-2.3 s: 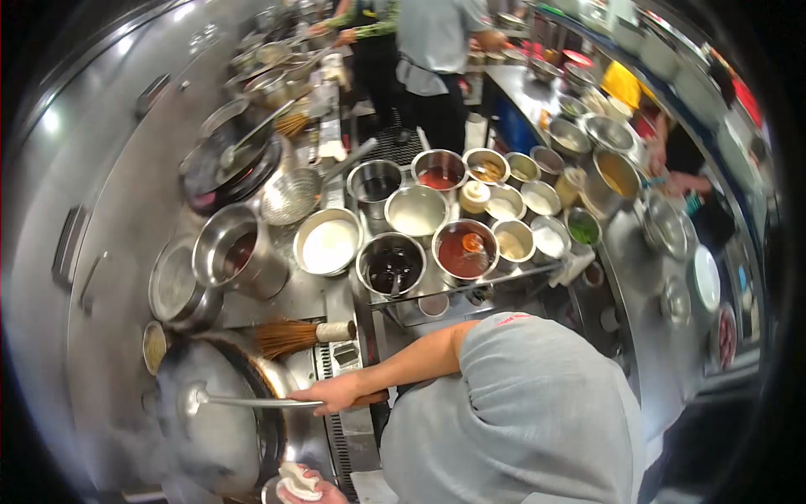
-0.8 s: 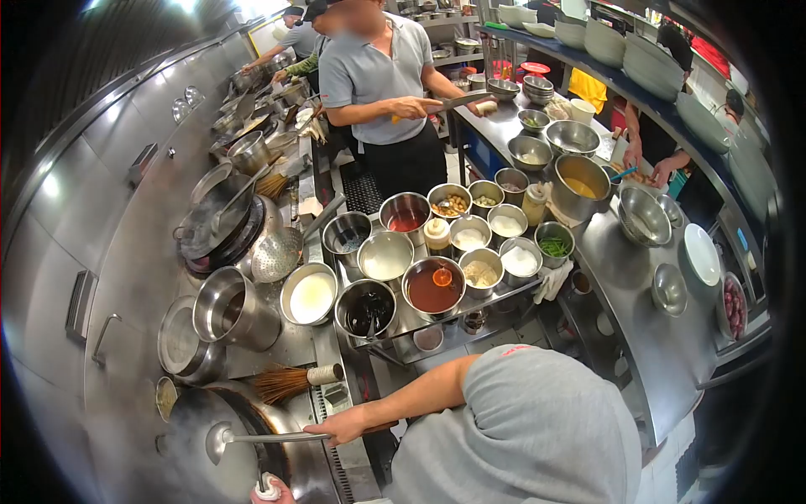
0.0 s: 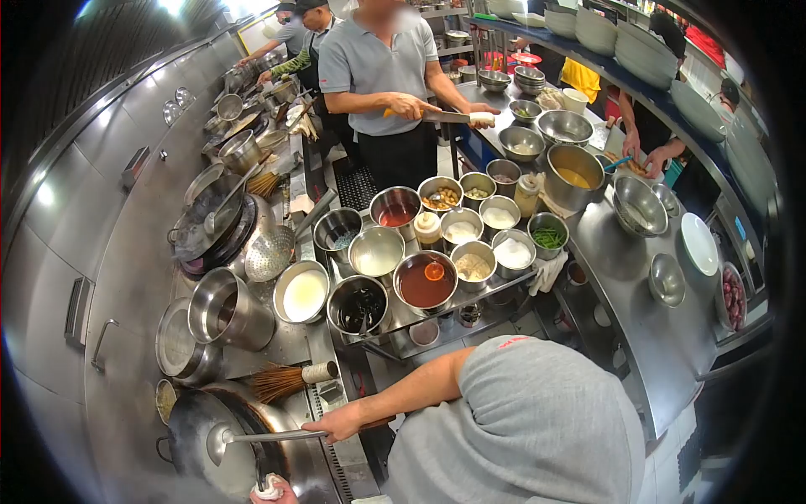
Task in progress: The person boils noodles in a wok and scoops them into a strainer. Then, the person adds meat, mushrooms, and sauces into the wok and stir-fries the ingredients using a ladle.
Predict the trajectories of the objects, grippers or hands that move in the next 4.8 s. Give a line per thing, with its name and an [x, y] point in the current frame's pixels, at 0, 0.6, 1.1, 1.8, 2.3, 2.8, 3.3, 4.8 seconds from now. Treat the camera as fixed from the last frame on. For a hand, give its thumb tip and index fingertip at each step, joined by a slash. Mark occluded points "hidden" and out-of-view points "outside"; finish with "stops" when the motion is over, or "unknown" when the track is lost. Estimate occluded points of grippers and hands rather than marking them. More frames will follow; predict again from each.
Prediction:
large black wok: [217, 446] [219, 452] [224, 483] [220, 488] [215, 482] [213, 481] [220, 495] [229, 488]
long metal ladle with wooden handle: [280, 436] [286, 440] [259, 454] [237, 460] [238, 453] [231, 443] [235, 470] [245, 460]
folded white cloth: [268, 489] [274, 491] [271, 500] [276, 501] [275, 495] [270, 493] [274, 497] [295, 498]
flat white noodles: [234, 469] [234, 469] [234, 469] [234, 486] [232, 491] [223, 487] [232, 501] [244, 496]
left hand: [254, 486]/[256, 480] [257, 489]/[261, 482] [261, 496]/[262, 494] [269, 493]/[268, 490] [267, 488]/[267, 484] [261, 490]/[263, 482] [262, 490]/[262, 486] [290, 494]/[287, 489]
right hand: [330, 442]/[302, 424] [334, 448]/[306, 429] [314, 456]/[289, 435] [271, 457]/[256, 448] [272, 443]/[260, 436] [276, 447]/[255, 434] [272, 478]/[259, 465] [292, 466]/[273, 447]

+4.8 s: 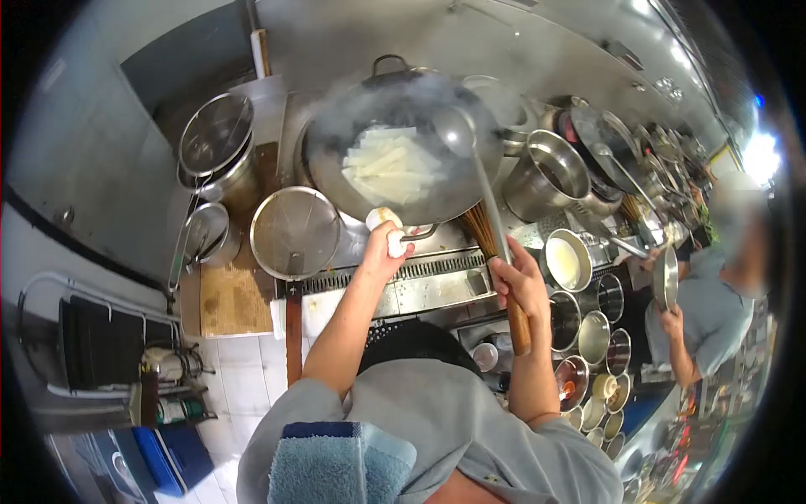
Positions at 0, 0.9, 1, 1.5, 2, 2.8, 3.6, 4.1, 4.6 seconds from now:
large black wok: [403, 151] [400, 172] [395, 169] [387, 173] [385, 173] [387, 168] [384, 169] [384, 158] [381, 143]
long metal ladle with wooden handle: [490, 202] [480, 209] [475, 206] [466, 203] [457, 201] [438, 201] [421, 208] [416, 202] [404, 198]
folded white cloth: [387, 228] [371, 264] [367, 263] [360, 265] [358, 266] [359, 264] [356, 266] [358, 261] [361, 260]
flat white noodles: [390, 166] [361, 197] [357, 195] [346, 196] [344, 197] [344, 199] [339, 208] [298, 239] [297, 239]
left hand: [396, 225]/[399, 221] [380, 266]/[384, 259] [375, 266]/[379, 260] [367, 268]/[373, 261] [364, 270]/[372, 260] [362, 266]/[374, 259] [360, 269]/[373, 264] [361, 264]/[388, 267] [361, 262]/[389, 264]
right hand: [496, 262]/[498, 236] [494, 277]/[499, 244] [487, 276]/[494, 242] [479, 277]/[488, 246] [471, 278]/[482, 243] [451, 277]/[463, 241] [433, 286]/[446, 250] [429, 280]/[444, 242] [412, 276]/[429, 239]

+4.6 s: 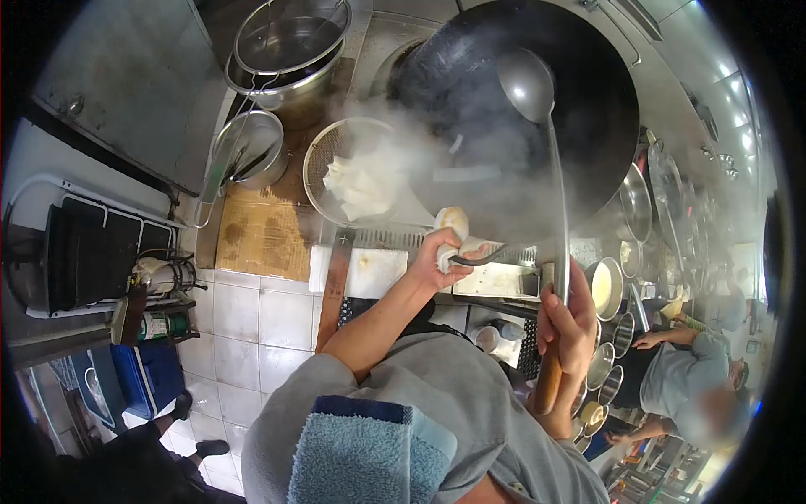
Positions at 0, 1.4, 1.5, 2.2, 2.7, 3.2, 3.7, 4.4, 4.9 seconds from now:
large black wok: [516, 120] [514, 122] [514, 124] [489, 121] [495, 129] [451, 106] [475, 110] [472, 104] [472, 104]
long metal ladle with wooden handle: [559, 208] [474, 222] [488, 219] [576, 217] [595, 234] [583, 198] [650, 251] [665, 263] [595, 194]
folded white cloth: [451, 233] [452, 231] [453, 228] [462, 208] [458, 235] [457, 196] [502, 172] [555, 298] outside
left hand: [454, 237]/[478, 247] [461, 233]/[474, 237] [461, 232]/[472, 238] [476, 214]/[479, 208] [469, 239]/[461, 219] [464, 209]/[462, 200] [513, 169]/[514, 170] [543, 308]/[571, 278] outside
right hand: [551, 296]/[561, 255] [489, 307]/[485, 269] [489, 303]/[491, 265] [572, 308]/[579, 264] [592, 317]/[604, 284] [603, 258]/[597, 232] [652, 266]/[652, 262] [682, 286]/[680, 290] [617, 235]/[612, 228]

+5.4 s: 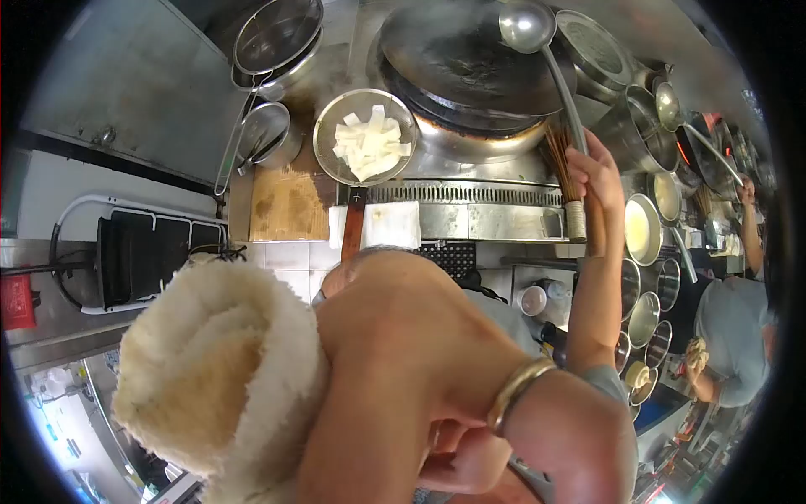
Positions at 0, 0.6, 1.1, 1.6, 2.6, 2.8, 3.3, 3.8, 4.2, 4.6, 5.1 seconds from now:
long metal ladle with wooden handle: [569, 107] [661, 154] [666, 177] [613, 139] [531, 112] stops
folded white cloth: [220, 372] [354, 231] [455, 200] [459, 230] [525, 305] [537, 322] [554, 327] [539, 322] [499, 302] [450, 258] [510, 314]
handful of sliced red onion: hidden hidden hidden hidden [622, 435] [622, 436] [621, 440] [633, 454] [727, 393] [509, 45] [509, 45]
left hand: outside [335, 264]/[409, 222] [450, 201]/[476, 189] [464, 244]/[476, 235] [525, 319]/[526, 296] [535, 338]/[536, 318] [553, 340]/[555, 321] [536, 337]/[537, 318] [503, 317]/[505, 292] [454, 273]/[460, 244] [502, 326]/[511, 314]
right hand: [567, 152]/[567, 125] [665, 182]/[665, 170] [681, 190]/[680, 195] [642, 177]/[640, 164] [632, 432]/[632, 430] [612, 433]/[614, 428] [618, 433]/[620, 430] [633, 443]/[633, 440] [721, 375]/[724, 359] [540, 61]/[538, 52] [666, 242]/[681, 217]

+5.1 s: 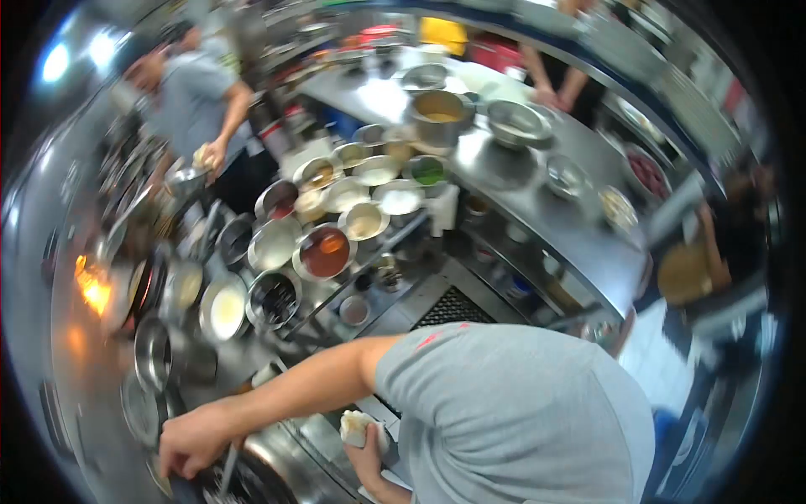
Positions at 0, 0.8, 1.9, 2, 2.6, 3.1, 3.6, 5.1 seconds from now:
long metal ladle with wooden handle: [229, 466] hidden [229, 492] [223, 483] [195, 467] [231, 485] [226, 466] [239, 449]
folded white cloth: [359, 428] [574, 207] outside outside outside outside outside [600, 288]
small steel bowl: [617, 209] [643, 180] outside outside outside outside outside [625, 316]
sliced mushrooms and vegetables: [617, 209] [639, 183] outside outside outside outside outside outside
left hand: [372, 429]/[358, 423] [580, 210]/[570, 200] outside outside outside outside outside [602, 304]/[599, 303]
right hand: [196, 474]/[172, 471] [640, 201]/[636, 204] outside [237, 501]/outside [209, 485]/[195, 485] [225, 491]/[222, 499] [247, 482]/[222, 477] [314, 467]/[293, 463]

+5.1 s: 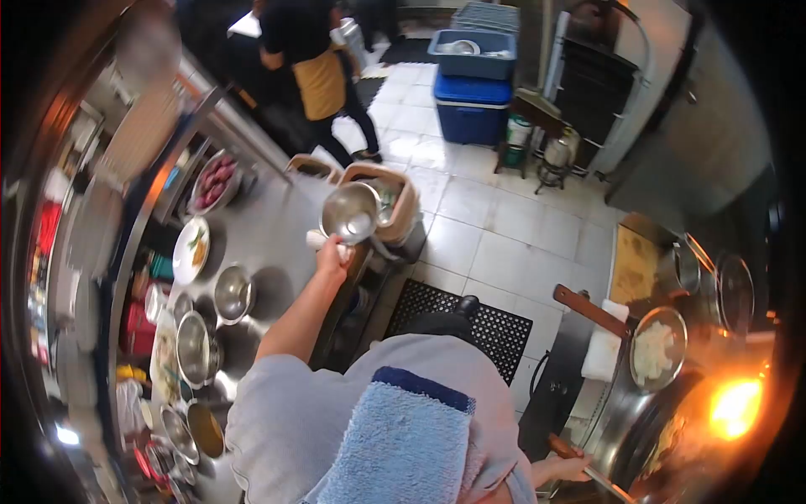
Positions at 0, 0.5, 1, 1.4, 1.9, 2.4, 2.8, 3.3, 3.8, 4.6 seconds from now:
long metal ladle with wooden handle: [604, 483] [613, 478] [673, 460] [663, 470] [670, 467] [667, 472] [673, 462] [680, 464] [683, 455] [666, 460]
folded white cloth: [325, 243] [365, 251] [631, 344] [643, 406] [637, 403] [639, 367] [652, 368] [631, 371] [669, 415] [673, 417]
small steel bowl: [351, 213] [258, 226] [258, 226] [258, 226] [258, 226] hidden hidden hidden hidden hidden
sliced mushrooms and vegetables: [667, 441] hidden hidden hidden hidden [704, 423] [711, 417] [710, 419] [706, 424] [701, 422]
left hand: [341, 236]/[341, 237] [368, 241]/[379, 245] [640, 335]/[639, 344] [642, 416]/[634, 421] [649, 402]/[638, 414] [646, 368]/[635, 381] [660, 370]/[647, 386] [638, 375]/[625, 388] [682, 410]/[670, 427] [673, 422]/[669, 424]
right hand: [596, 451]/[599, 462] [595, 451]/[589, 458] [656, 457]/[656, 460] [636, 465]/[638, 462] [640, 472]/[640, 472] [660, 468]/[666, 470] [651, 473]/[663, 465] [658, 477]/[670, 470] [667, 460]/[671, 459] [640, 473]/[656, 470]

